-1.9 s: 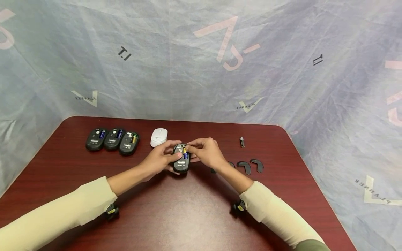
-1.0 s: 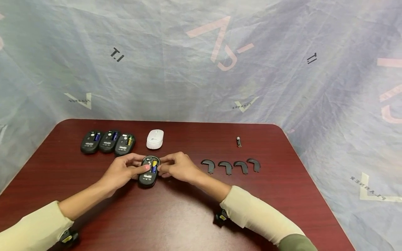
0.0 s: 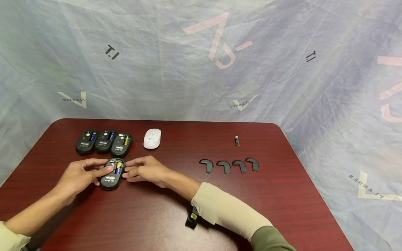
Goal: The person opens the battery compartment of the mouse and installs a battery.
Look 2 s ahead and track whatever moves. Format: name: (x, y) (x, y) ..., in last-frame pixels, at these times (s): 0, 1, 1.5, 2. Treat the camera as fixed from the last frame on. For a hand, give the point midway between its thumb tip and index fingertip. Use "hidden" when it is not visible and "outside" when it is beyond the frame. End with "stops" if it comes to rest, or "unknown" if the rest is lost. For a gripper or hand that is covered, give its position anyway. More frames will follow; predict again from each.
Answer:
black wireless mouse: (112, 174) (79, 168) stops
left hand: (110, 164) (76, 159) (67, 151) unknown
right hand: (124, 172) (91, 170) (97, 173) unknown

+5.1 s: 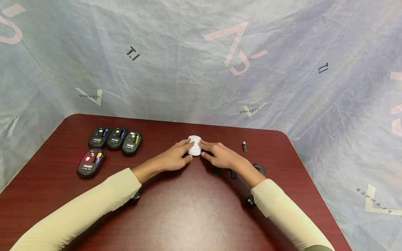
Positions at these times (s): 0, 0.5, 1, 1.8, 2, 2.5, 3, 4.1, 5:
white wireless mouse: (195, 145) (195, 146) (195, 144) (194, 143) (193, 144) (190, 146) (190, 145) (191, 143) (187, 146)
white battery cover: hidden hidden hidden (195, 134) (194, 135) (191, 136) (192, 136) (193, 132) (218, 136)
left hand: (194, 149) (192, 148) (193, 145) (193, 133) (192, 132) (190, 134) (191, 133) (191, 132) (187, 137)
right hand: (200, 149) (200, 148) (200, 145) (198, 135) (197, 133) (194, 137) (192, 137) (192, 134) (220, 134)

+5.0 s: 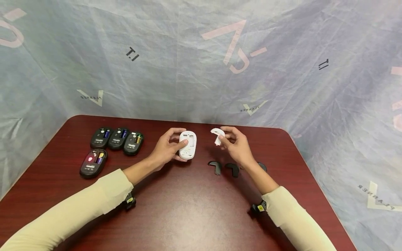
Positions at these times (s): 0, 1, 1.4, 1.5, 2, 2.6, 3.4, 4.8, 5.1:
white battery cover: (218, 135) (273, 161) (275, 166) stops
black and silver battery: (245, 145) (245, 145) (245, 145) (245, 145) (245, 145) (240, 144) (207, 137) (192, 143) (190, 144)
right hand: (220, 133) (275, 160) (279, 164) (278, 161) (255, 142) (238, 141) (207, 133) (192, 138) (191, 135)

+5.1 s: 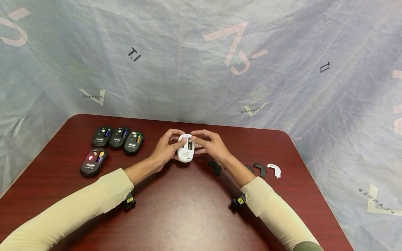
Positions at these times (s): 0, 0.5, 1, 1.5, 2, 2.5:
white wireless mouse: (186, 149) (185, 151) (181, 154) (173, 153) (159, 152) hidden
black and silver battery: (190, 144) (189, 148) (186, 151) (178, 150) (162, 148) hidden
left hand: (186, 137) (186, 140) (182, 143) (175, 141) (161, 140) unknown
right hand: (192, 136) (189, 140) (183, 143) (177, 143) (163, 142) unknown

